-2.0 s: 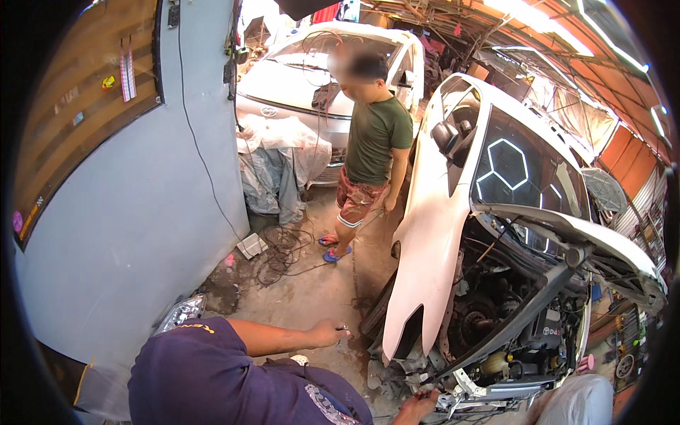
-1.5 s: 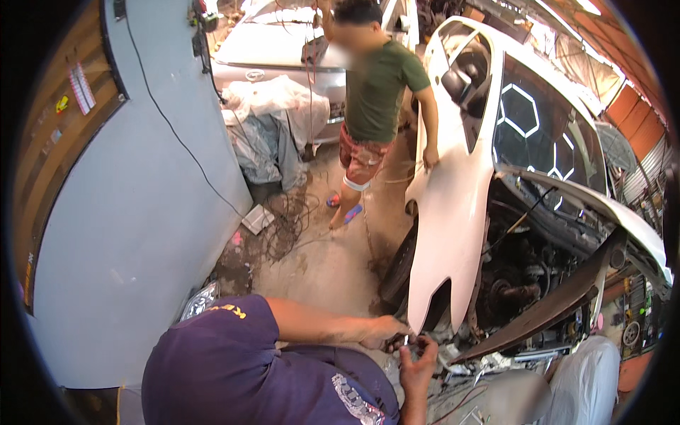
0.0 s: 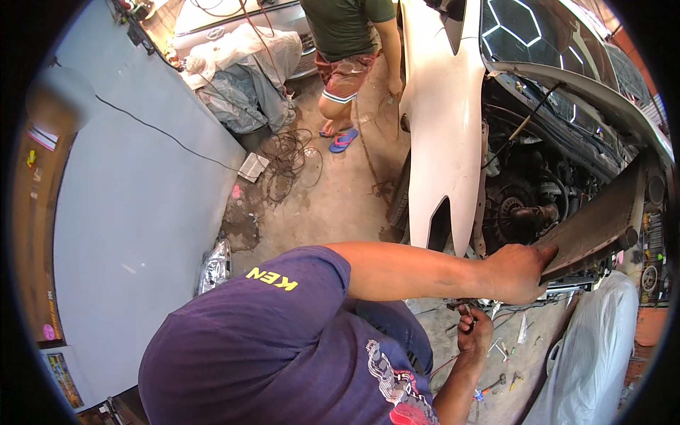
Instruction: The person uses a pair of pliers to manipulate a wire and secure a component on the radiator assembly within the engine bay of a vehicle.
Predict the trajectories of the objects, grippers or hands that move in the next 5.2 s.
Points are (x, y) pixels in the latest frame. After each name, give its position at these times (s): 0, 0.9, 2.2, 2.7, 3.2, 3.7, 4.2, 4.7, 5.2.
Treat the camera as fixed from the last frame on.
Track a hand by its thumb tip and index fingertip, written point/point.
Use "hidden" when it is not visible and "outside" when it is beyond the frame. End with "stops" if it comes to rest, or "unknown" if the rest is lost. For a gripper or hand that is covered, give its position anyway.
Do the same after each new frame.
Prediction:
black finned radiator panel: (597, 221) (597, 227) (571, 231) (567, 235) (566, 237) (564, 235) (564, 234) (567, 233) (562, 238)
small silver wrench: (465, 313) (461, 309) (470, 311) (451, 311) (462, 317) (453, 308) (456, 309) (466, 316) (459, 307)
left hand: (538, 287)/(549, 251) (535, 284)/(550, 245) (538, 274)/(534, 252) (538, 274)/(530, 258) (536, 277)/(533, 254) (538, 276)/(533, 257) (537, 273)/(532, 254) stops
right hand: (472, 310)/(469, 302) (457, 312)/(465, 302) (477, 303)/(473, 304) (443, 315)/(462, 303) (466, 314)/(463, 309) (447, 314)/(464, 303) (456, 312)/(459, 300) (473, 309)/(468, 306) (463, 304)/(461, 307)

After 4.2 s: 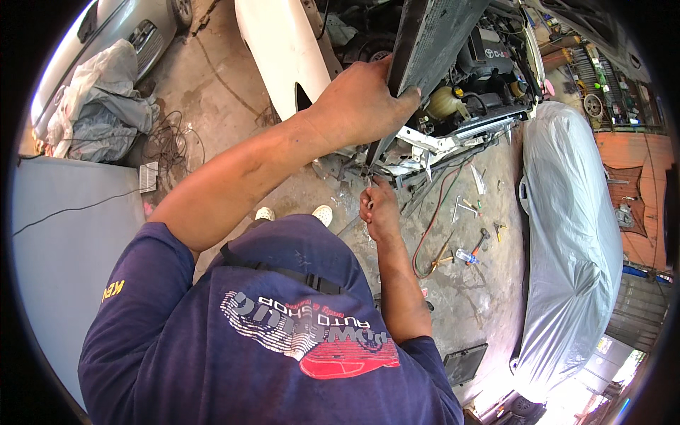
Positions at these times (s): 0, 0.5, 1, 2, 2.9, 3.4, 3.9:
black finned radiator panel: (430, 40) (434, 38) (431, 47) (428, 33) (436, 19) (424, 26) (412, 31)
small silver wrench: (371, 186) (384, 188) (369, 182) (354, 177) (361, 177) (377, 197) (365, 182)
left hand: (415, 96)/(402, 81) (418, 98)/(405, 81) (417, 94)/(402, 76) (389, 76)/(371, 47) (404, 92)/(377, 79) (408, 93)/(383, 86) (399, 85)/(386, 67)
right hand: (371, 189)/(371, 176) (387, 177)/(380, 177) (372, 177)/(372, 182) (357, 175)/(357, 167) (361, 192)/(363, 193) (372, 206)/(373, 190) (366, 193)/(366, 175)

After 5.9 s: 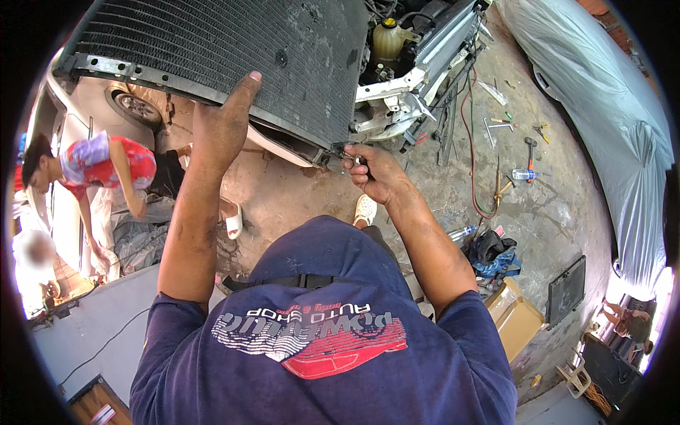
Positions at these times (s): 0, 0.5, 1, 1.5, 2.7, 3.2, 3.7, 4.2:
black finned radiator panel: (239, 42) (236, 41) (240, 38) (243, 37) (250, 26) (253, 21) (249, 29) (252, 29)
small silver wrench: (356, 160) (348, 161) (351, 172) (332, 174) (331, 171) (359, 171) (328, 177) (322, 174)
left hand: (255, 76)/(252, 70) (255, 75)/(247, 65) (268, 108)/(253, 95) (325, 139)/(311, 153) (326, 139)/(316, 155) (329, 138)/(320, 156) (321, 138)/(313, 159) (318, 140)/(311, 159)
right hand: (349, 150)/(348, 153) (355, 175)/(350, 156) (358, 184)/(352, 167) (332, 178)/(336, 159) (330, 179)/(331, 157) (365, 178)/(359, 164) (330, 170)/(323, 175) (322, 171)/(316, 175)

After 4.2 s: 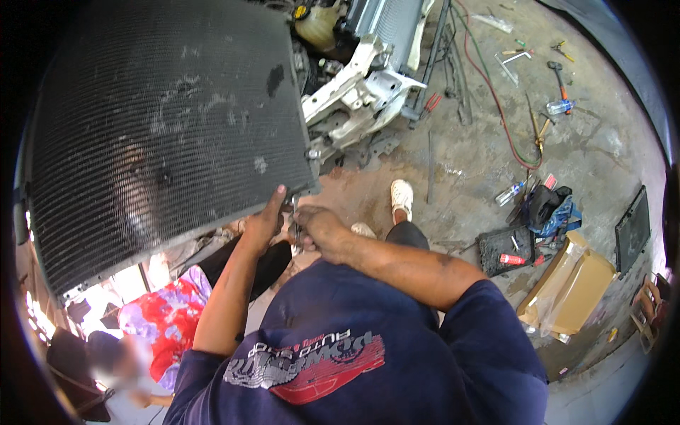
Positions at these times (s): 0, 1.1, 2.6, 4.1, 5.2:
black finned radiator panel: (159, 127) (158, 128) (158, 138) (159, 144) (162, 147)
small silver wrench: (295, 221) (312, 200) (307, 214) (313, 196) (308, 208)
right hand: (294, 218)/(289, 225) (313, 208)/(316, 201) (300, 218)/(305, 225) (316, 202)/(320, 198) (305, 211)/(308, 216)

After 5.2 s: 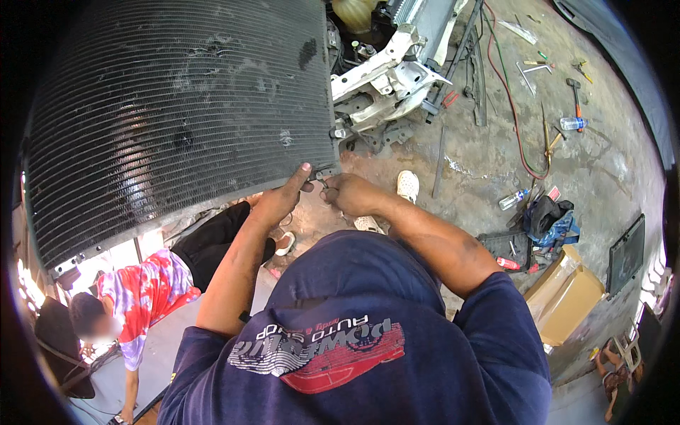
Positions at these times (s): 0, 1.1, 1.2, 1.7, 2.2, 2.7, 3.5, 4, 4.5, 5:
small silver wrench: (325, 186) (309, 201) (307, 201) (334, 175) (324, 202) (334, 176) (305, 199) (334, 175) (323, 200) (340, 175)
right hand: (323, 189)/(325, 193) (317, 179)/(301, 191) (316, 178)/(300, 191) (338, 179)/(346, 182) (326, 189)/(323, 203) (335, 181)/(340, 189) (314, 184)/(301, 195) (339, 178)/(337, 176) (320, 194)/(321, 207) (355, 183)/(345, 176)

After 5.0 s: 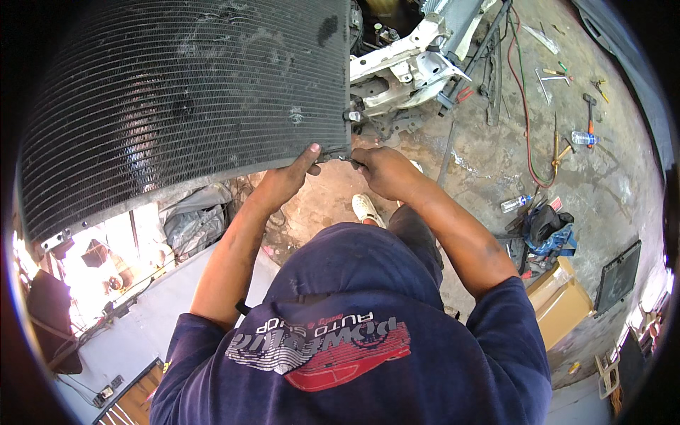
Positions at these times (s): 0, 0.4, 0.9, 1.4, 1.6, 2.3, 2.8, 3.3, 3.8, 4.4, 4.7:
small silver wrench: (347, 159) (333, 189) (343, 162) (346, 160) (348, 161) (346, 177) (333, 185) (340, 188) (352, 158) (344, 187) (346, 157)
right hand: (363, 170)/(353, 161) (324, 187)/(329, 194) (351, 168)/(348, 165) (361, 167)/(360, 161) (362, 170)/(359, 162) (349, 180)/(352, 184) (330, 181)/(331, 192) (335, 184)/(340, 193) (356, 164)/(355, 160) (336, 177)/(339, 190) (361, 172)/(354, 162)

